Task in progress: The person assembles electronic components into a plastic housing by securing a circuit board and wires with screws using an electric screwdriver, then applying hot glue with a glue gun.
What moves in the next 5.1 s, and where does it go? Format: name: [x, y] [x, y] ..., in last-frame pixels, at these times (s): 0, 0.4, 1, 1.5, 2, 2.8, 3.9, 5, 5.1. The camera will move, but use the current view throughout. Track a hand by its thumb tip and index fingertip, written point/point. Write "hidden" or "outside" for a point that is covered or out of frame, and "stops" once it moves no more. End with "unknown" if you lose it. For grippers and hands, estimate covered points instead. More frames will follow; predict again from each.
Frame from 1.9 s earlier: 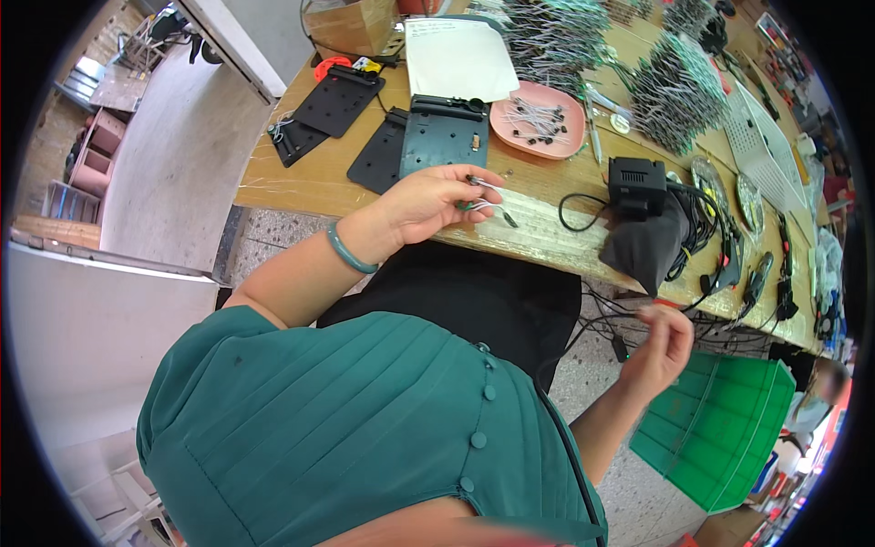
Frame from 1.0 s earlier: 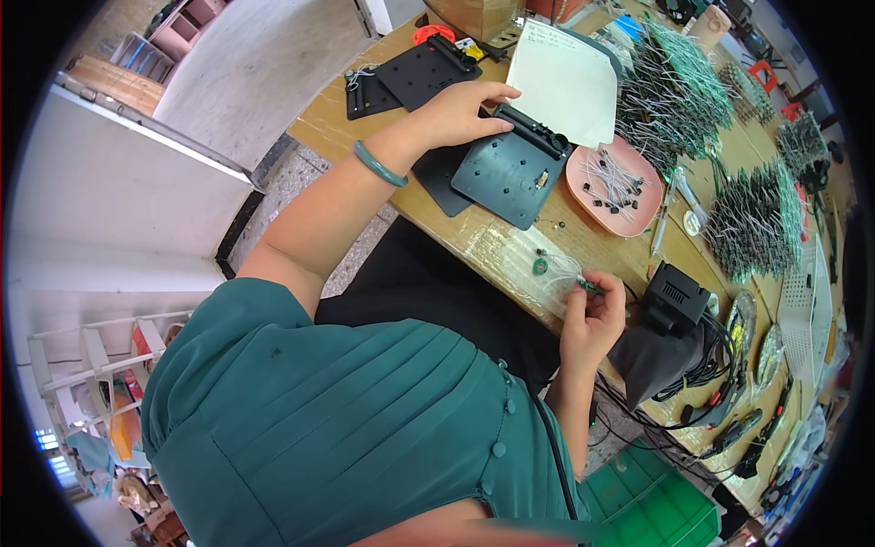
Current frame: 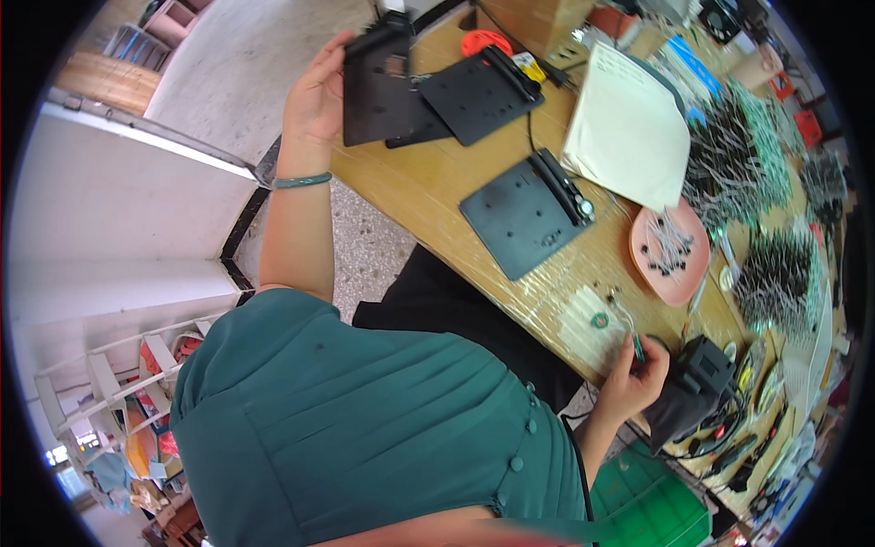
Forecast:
black plastic housing plate: [377, 85] [375, 164] [449, 167] stops
black plastic housing plate: [481, 94] [481, 94] [499, 91] [552, 66] [570, 311] [568, 355] [566, 329] [566, 338] [564, 337]
small green circuit boards with white wires: [621, 327] [620, 325] [619, 322] [629, 339] [649, 349] [589, 322] [540, 377] [595, 299] [595, 298]
left hand: [343, 53]/[356, 38] [374, 109]/[390, 89] [487, 77]/[481, 47] [526, 55]/[530, 24] [566, 327]/[574, 295] [579, 333]/[613, 303] [546, 340]/[580, 341] [570, 292]/[582, 272] [570, 291]/[583, 273]
right hand: [631, 337]/[638, 342] [629, 335]/[637, 340] [630, 335]/[636, 341] [636, 350]/[644, 352] [668, 361]/[679, 353] [583, 331]/[609, 318] [565, 344]/[574, 330] [601, 323]/[609, 308] [601, 322]/[608, 308]

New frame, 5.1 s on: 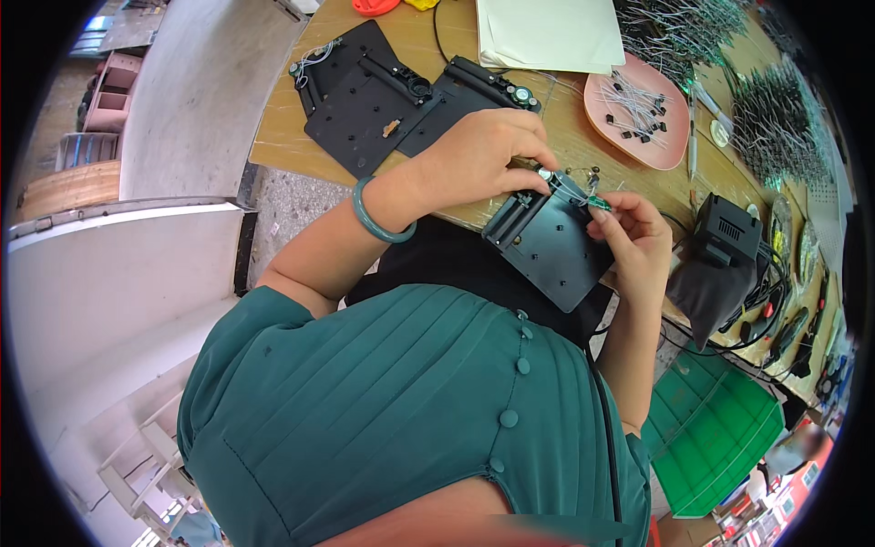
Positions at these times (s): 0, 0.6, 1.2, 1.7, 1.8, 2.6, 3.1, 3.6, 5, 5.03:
black plastic housing plate: [556, 242] [554, 244] [552, 239] [550, 240] [554, 241] [575, 263] stops
small green circuit boards with white wires: [576, 190] [579, 198] [579, 197] [570, 209] [574, 211] [584, 223] stops
black electric screwdriver: [783, 335] [783, 335] [783, 335] [783, 335] [783, 335] [787, 326] [808, 402] [767, 350] [782, 380] [780, 385]
left hand: [543, 190]/[550, 166] [543, 192]/[552, 174] [534, 182]/[545, 173] [532, 189]/[541, 179] [533, 193]/[540, 182] [522, 177]/[535, 160] [592, 131]/[638, 107] [711, 343]/[762, 303] [588, 187]/[587, 178] [590, 204]/[590, 196]
right hand: [593, 215]/[597, 197] [594, 217]/[600, 203] [591, 220]/[599, 206] [575, 270]/[595, 244] [575, 273]/[595, 248] [775, 330]/[776, 350] [772, 415]/[785, 420] [680, 496]/[716, 497] unknown

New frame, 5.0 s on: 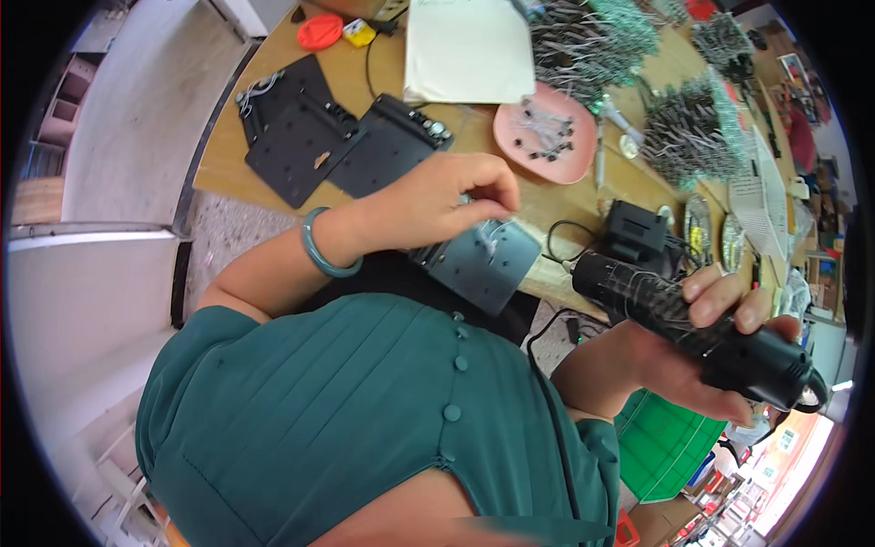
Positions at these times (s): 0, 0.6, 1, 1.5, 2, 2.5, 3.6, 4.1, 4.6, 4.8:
black plastic housing plate: [481, 261] [481, 261] [481, 261] [472, 250] [473, 252] [472, 250] stops
small green circuit boards with white wires: [488, 238] [484, 231] stops
black electric screwdriver: [690, 327] [661, 318] [660, 311] [650, 254] [592, 186] [593, 185] [588, 161] [569, 156] stops
left hand: [495, 213]/[495, 206] [501, 267]/[511, 261] [503, 263]/[509, 254] [456, 212]/[465, 180] [459, 208]/[455, 199] stops
right hand: [730, 446]/[794, 311] [720, 454]/[776, 299] [720, 453]/[777, 290] [738, 380]/[763, 228] [681, 254]/[686, 128] [689, 235]/[681, 119] [680, 167]/[658, 96] [641, 138]/[637, 71] [662, 173]/[641, 73] [666, 174]/[643, 75]

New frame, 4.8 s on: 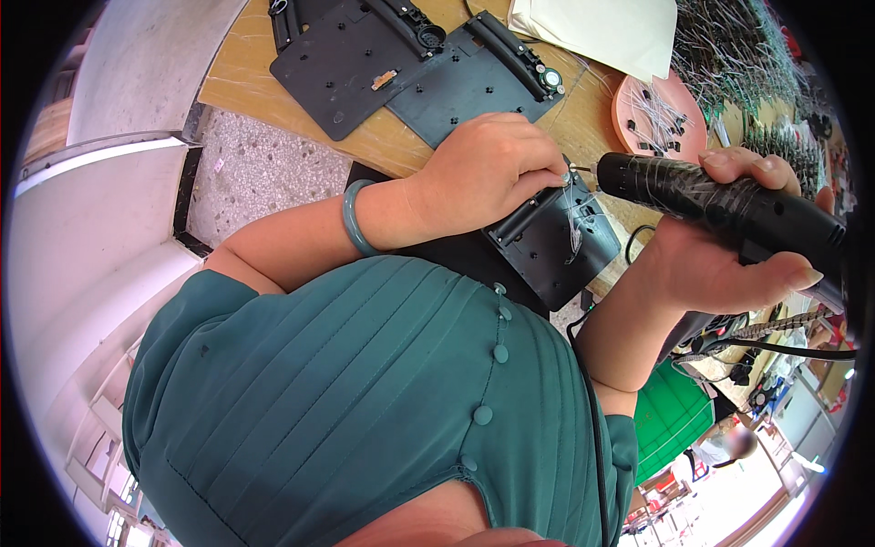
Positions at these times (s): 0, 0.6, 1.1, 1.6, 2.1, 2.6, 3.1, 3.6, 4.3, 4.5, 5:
black plastic housing plate: [555, 241] [555, 243] [559, 247] [578, 268] [578, 268] [578, 268] [578, 268] [564, 234] stops
black electric screwdriver: [723, 212] [717, 201] [715, 165] [735, 351] [711, 336] [721, 367] [716, 362] [711, 271] [720, 252] [722, 253] [728, 249]
left hand: [553, 180]/[554, 169] [548, 182]/[549, 170] [547, 176]/[549, 167] [587, 163]/[584, 156] [590, 224]/[597, 211] [589, 277]/[600, 265] [586, 271]/[598, 256] [533, 215]/[582, 158] [541, 218]/[584, 156] stops
right hand: [802, 313]/[822, 187] [807, 241]/[794, 126] [790, 252]/[799, 141] [750, 453]/[799, 370] [737, 463]/[795, 374] [730, 496]/[811, 415] [719, 517]/[804, 429] [749, 423]/[820, 283] [765, 392]/[813, 245] [765, 397]/[818, 246] [772, 379]/[812, 201]

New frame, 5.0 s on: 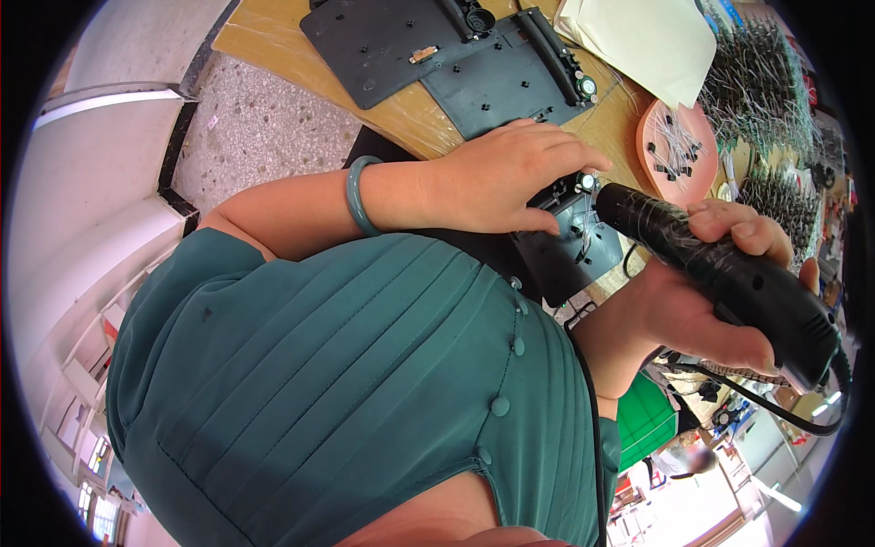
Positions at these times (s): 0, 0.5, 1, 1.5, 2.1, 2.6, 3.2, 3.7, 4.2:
black plastic housing plate: [570, 239] [568, 242] [565, 234] [557, 227] [550, 254] stops
small green circuit boards with white wires: [584, 217] [583, 222] [575, 205] [568, 197] [591, 216] [584, 202] [577, 204] [578, 222] [579, 219]
black electric screwdriver: [720, 276] [719, 280] [712, 445] [690, 440] [706, 388] stops
left hand: [552, 223]/[606, 167] [550, 222]/[607, 170] [533, 208]/[581, 153] [527, 200]/[570, 153] [551, 246]/[593, 233] [565, 201]/[576, 196] [565, 214]/[574, 200] [592, 209]/[605, 197] [585, 188]/[583, 189]
right hand: [756, 400]/[810, 255] [751, 365]/[801, 226] [673, 515]/[749, 454] [664, 440]/[665, 425] [695, 376]/[690, 365] [658, 336]/[666, 327] [588, 213]/[592, 190] [584, 220]/[605, 208] [591, 221]/[600, 213]

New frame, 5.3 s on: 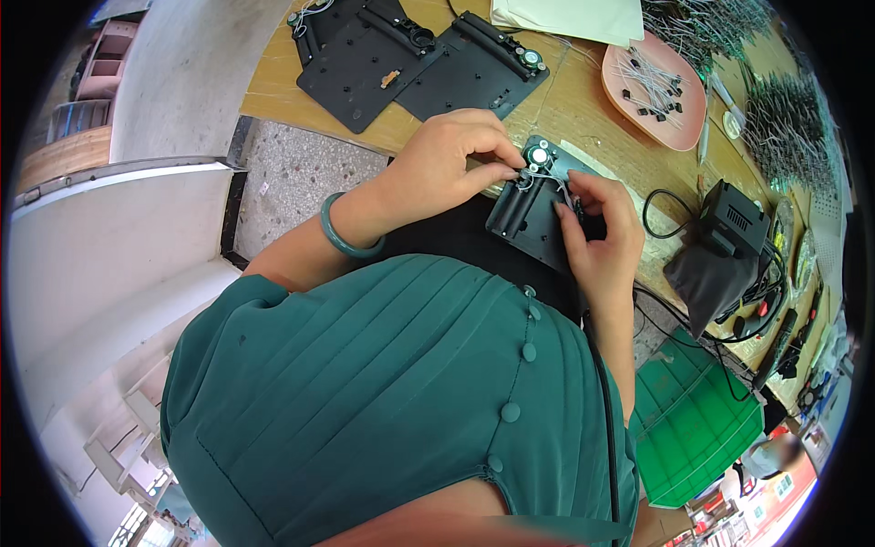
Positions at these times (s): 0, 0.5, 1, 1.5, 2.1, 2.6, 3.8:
right hand: [564, 209]/[574, 177] [570, 200]/[578, 176] [571, 200]/[578, 178] [571, 201]/[579, 179] [573, 200]/[579, 180] [565, 202]/[572, 181] [534, 246]/[570, 156]

